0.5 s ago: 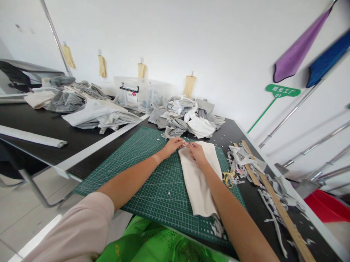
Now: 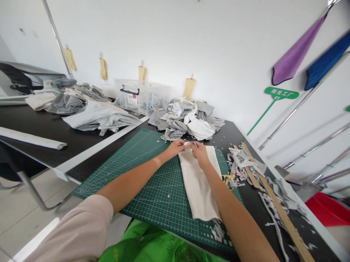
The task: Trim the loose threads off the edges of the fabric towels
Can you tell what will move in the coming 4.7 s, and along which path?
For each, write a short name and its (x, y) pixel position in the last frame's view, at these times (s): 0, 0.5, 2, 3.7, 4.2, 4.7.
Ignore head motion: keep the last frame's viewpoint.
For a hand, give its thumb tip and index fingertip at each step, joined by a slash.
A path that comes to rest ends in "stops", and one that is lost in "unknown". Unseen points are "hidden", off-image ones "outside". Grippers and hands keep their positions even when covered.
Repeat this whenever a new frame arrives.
cream fabric towel: (200, 182) (203, 179) (227, 143) (204, 174) (206, 176) (206, 176)
blue thread snips: (199, 140) (208, 131) (322, 142) (194, 144) (186, 147) (186, 147)
left hand: (188, 147)/(185, 146) (192, 144)/(191, 144) (182, 118)/(182, 120) (178, 143)/(178, 143) (180, 146)/(180, 146) (181, 145)/(180, 146)

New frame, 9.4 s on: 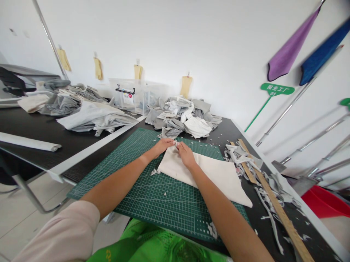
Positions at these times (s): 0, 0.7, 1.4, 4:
left hand: (177, 142)/(176, 146) (176, 143)/(176, 145) (177, 144)/(176, 147) (179, 149)/(176, 150)

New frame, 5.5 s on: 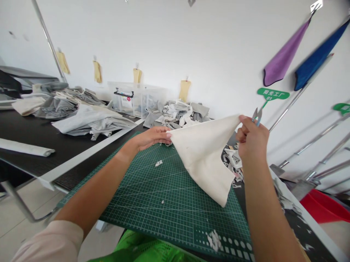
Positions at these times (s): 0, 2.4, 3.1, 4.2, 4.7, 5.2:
cream fabric towel: (203, 154) (191, 180) (190, 184) stops
blue thread snips: (257, 118) (224, 150) (193, 153) (190, 153) stops
left hand: (171, 136)/(173, 136) (179, 143)/(178, 142) (187, 152)/(186, 150) (186, 148)/(186, 148) (186, 150)/(186, 150) (187, 150)/(186, 152)
right hand: (241, 117)/(245, 121) (217, 149)/(218, 153) (188, 152)/(188, 153) (188, 152)/(188, 154) stops

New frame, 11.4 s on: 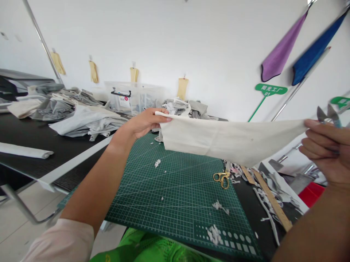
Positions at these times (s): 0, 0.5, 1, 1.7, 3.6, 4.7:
cream fabric towel: (224, 140) (211, 170) (199, 174) (198, 173) (201, 175) (202, 175)
blue thread snips: (330, 118) hidden hidden (201, 145) (184, 144) (186, 147)
left hand: (171, 118)/(169, 117) (172, 130)/(171, 131) (175, 140)/(172, 140) (174, 142)/(174, 142) stops

